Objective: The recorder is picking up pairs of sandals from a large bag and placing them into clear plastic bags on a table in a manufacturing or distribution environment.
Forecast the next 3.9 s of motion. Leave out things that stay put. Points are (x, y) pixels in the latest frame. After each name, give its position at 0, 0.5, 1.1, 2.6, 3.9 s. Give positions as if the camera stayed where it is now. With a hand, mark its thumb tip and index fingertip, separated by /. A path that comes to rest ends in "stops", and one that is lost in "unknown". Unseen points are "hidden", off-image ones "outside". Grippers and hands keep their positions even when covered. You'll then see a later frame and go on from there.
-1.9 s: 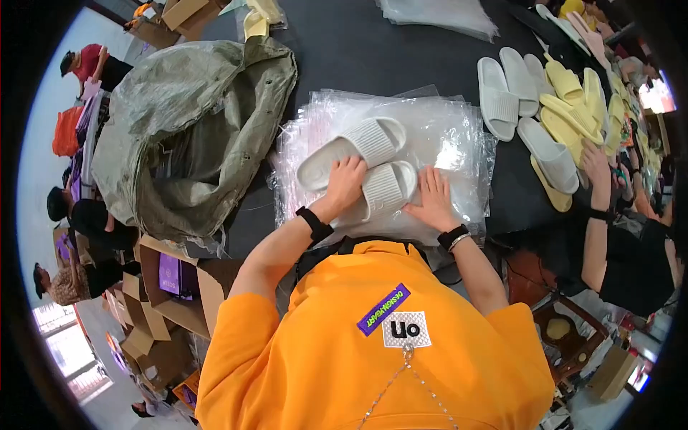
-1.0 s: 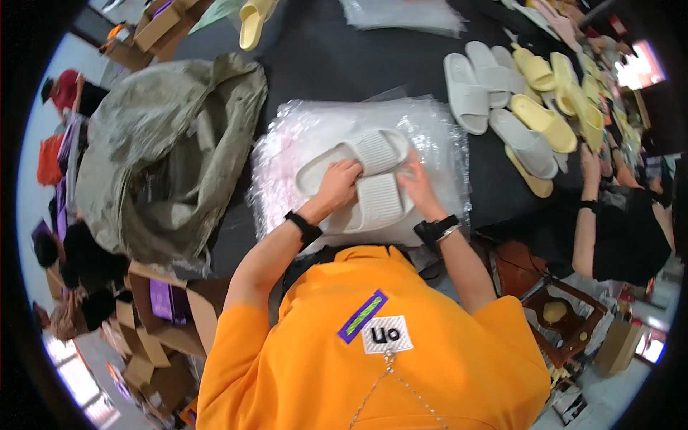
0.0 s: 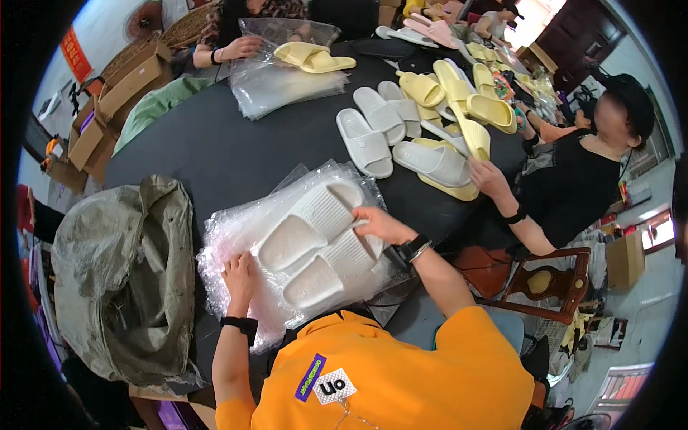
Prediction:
pair of white slide sandals: (323, 245) (392, 126) (385, 143) stops
stack of clear plastic bags: (299, 249) (299, 249) (299, 252) (292, 261) (287, 258)
left hand: (250, 263)/(248, 255) (251, 267)/(247, 257) (240, 265)/(215, 252) (266, 215)/(255, 205) (294, 268)/(288, 247)
right hand: (356, 234)/(347, 224) (398, 159)/(423, 139) (368, 219)/(387, 195) (350, 227)/(369, 201) (326, 304)/(309, 274)

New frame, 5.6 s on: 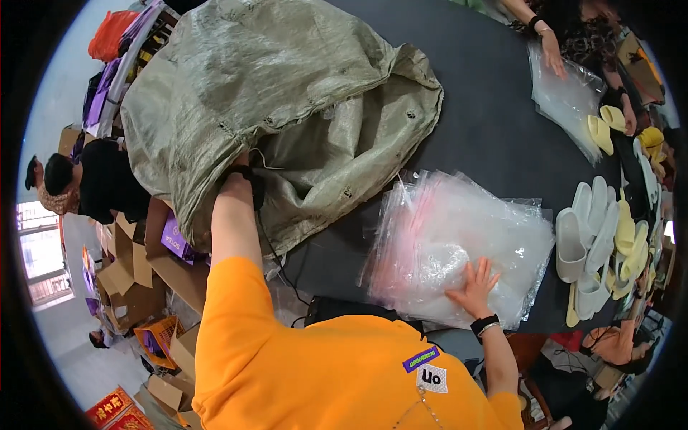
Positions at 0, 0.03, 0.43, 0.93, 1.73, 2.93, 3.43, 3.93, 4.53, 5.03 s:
pair of yellow slide sandals: hidden hidden hidden (263, 144) (448, 286) (468, 255) stops
clear plastic sandal bag: hidden hidden hidden (255, 155) (454, 339) (445, 248) (452, 261) (453, 252) (449, 256) (444, 257)
left hand: (252, 143)/(245, 140) (252, 144)/(245, 140) (251, 131)/(246, 125) (245, 147)/(251, 141) (447, 327)/(451, 316) (360, 257)/(357, 243) (394, 272)/(395, 274) (378, 246)/(387, 244) (391, 261)/(389, 268) (368, 255)/(367, 246)
right hand: (448, 293)/(469, 264) (448, 293)/(469, 265) (446, 294)/(466, 273) (446, 288)/(468, 257) (451, 252)/(464, 220) (511, 265)/(508, 249) (509, 268)/(505, 257) (511, 268)/(506, 260) stops

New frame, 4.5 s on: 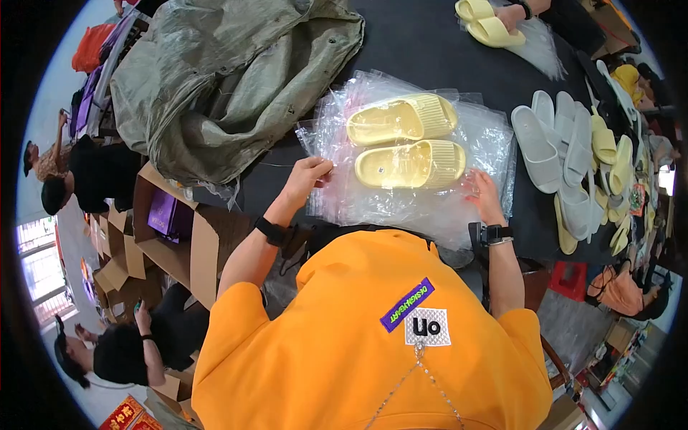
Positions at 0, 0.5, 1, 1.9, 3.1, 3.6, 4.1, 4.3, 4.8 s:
pair of yellow slide sandals: (406, 142) (406, 142) (406, 142) (386, 152) (375, 166) (375, 165) (320, 139) (245, 109) (438, 152)
clear plastic sandal bag: (391, 154) (386, 156) (395, 153) (407, 157) (405, 163) (404, 159) (411, 162) (419, 162) (423, 165)
left hand: (331, 163)/(331, 172) (308, 160)/(305, 150) (324, 155)/(348, 143) (384, 156)/(388, 151) (384, 172)/(391, 160) (389, 171)/(391, 160) (294, 137)/(306, 132) (238, 113)/(243, 99) (440, 152)/(441, 144)
right hand: (477, 173)/(469, 170) (474, 175)/(470, 172) (469, 179)/(463, 176) (466, 199)/(466, 186) (485, 143)/(487, 137) (467, 204)/(467, 194) (463, 204)/(463, 198) (463, 201)/(462, 193) (453, 202)/(453, 194)

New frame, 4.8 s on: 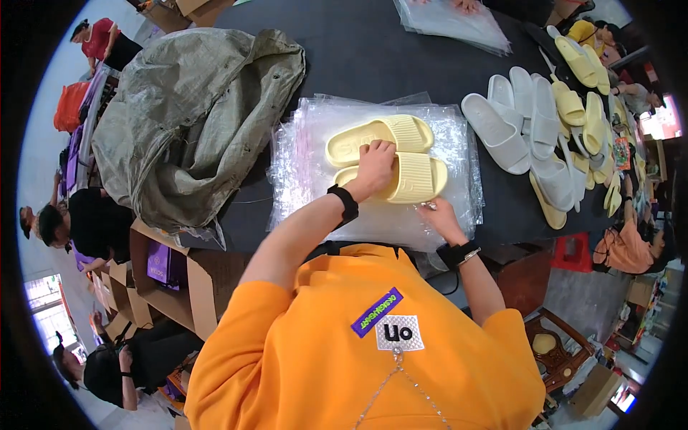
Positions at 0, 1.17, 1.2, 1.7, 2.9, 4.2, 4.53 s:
pair of yellow slide sandals: (388, 159) (303, 159) (309, 158) (357, 193) (550, 126) (543, 139) (543, 139)
large gray-green woven sack: (196, 127) (196, 127) (196, 127) (196, 127) (196, 127) (189, 114) (189, 115)
left hand: (394, 159)/(394, 151) (307, 165)/(305, 154) (311, 166)/(309, 155) (360, 196)/(361, 185) (361, 193)/(364, 172) (134, 113)/(131, 116) (160, 100)/(155, 102)
right hand: (420, 205)/(419, 197) (429, 208)/(430, 191) (431, 209)/(431, 192) (435, 220)/(434, 209) (549, 167)/(572, 167) (400, 221)/(401, 195) (404, 223)/(405, 198)

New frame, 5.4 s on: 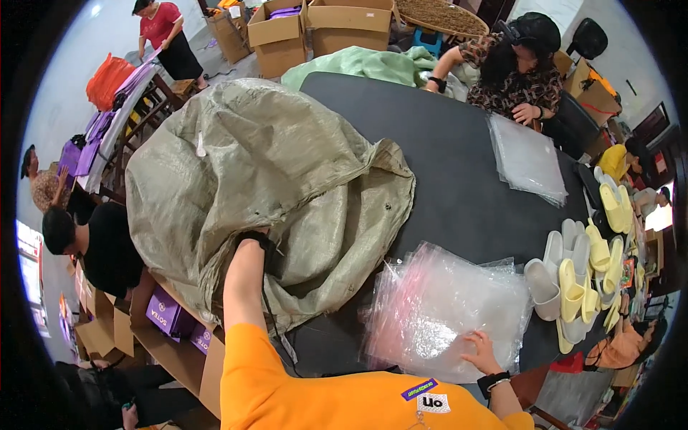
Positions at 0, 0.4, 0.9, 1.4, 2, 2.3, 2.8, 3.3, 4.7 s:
pair of yellow slide sandals: hidden hidden hidden (344, 258) (455, 349) (445, 335) (428, 308) (451, 313) (443, 332)
clear plastic sandal bag: hidden hidden hidden (349, 236) (437, 306) (430, 304) (419, 285) (437, 299) (439, 318)
left hand: (279, 184)/(272, 179) (290, 178)/(284, 173) (292, 191)/(287, 186) (356, 287)/(346, 290) (468, 355)/(466, 355) (436, 305)/(443, 290) (411, 246)/(393, 217) (402, 274)/(400, 261) (430, 329)/(440, 317)
right hand: (462, 359)/(467, 339) (459, 359)/(466, 340) (458, 360)/(466, 341) (460, 355)/(467, 335) (461, 345)/(465, 329) (484, 333)/(483, 325) (489, 334)/(495, 315) (471, 339)/(477, 324) (493, 328)/(489, 328)

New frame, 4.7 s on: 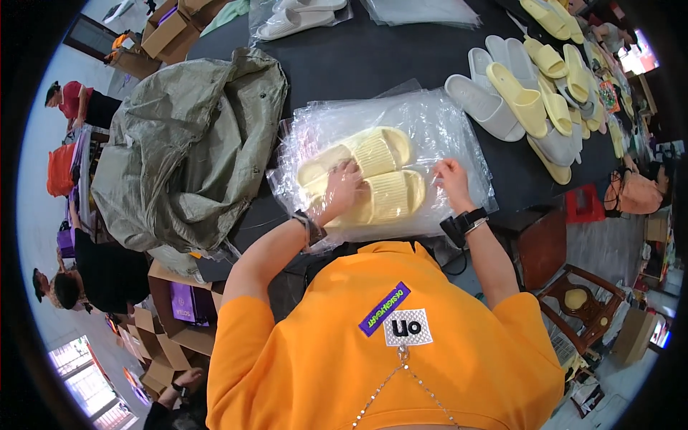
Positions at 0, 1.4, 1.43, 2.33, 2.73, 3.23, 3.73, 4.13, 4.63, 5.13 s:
pair of yellow slide sandals: (362, 178) (341, 139) (330, 137) (312, 154) (385, 174) (479, 106) (522, 57) stops
clear plastic sandal bag: (371, 172) (387, 168) (386, 168) (391, 169) hidden hidden hidden hidden hidden hidden
left hand: (361, 185)/(365, 168) (346, 145)/(344, 138) (333, 142)/(330, 135) (309, 162)/(305, 155) (384, 187)/(391, 173) (358, 185)/(355, 165) (360, 187)/(360, 168) (339, 182)/(312, 160) (331, 197)/(305, 174) (351, 136)/(339, 121)
right hand: (439, 163)/(436, 165) (445, 192)/(440, 182) (444, 192)/(440, 182) (452, 184)/(452, 165) (428, 183)/(427, 159) (519, 135)/(522, 123) (458, 147)/(467, 119) (453, 161)/(472, 136) (438, 168)/(454, 137) (429, 166)/(443, 138)

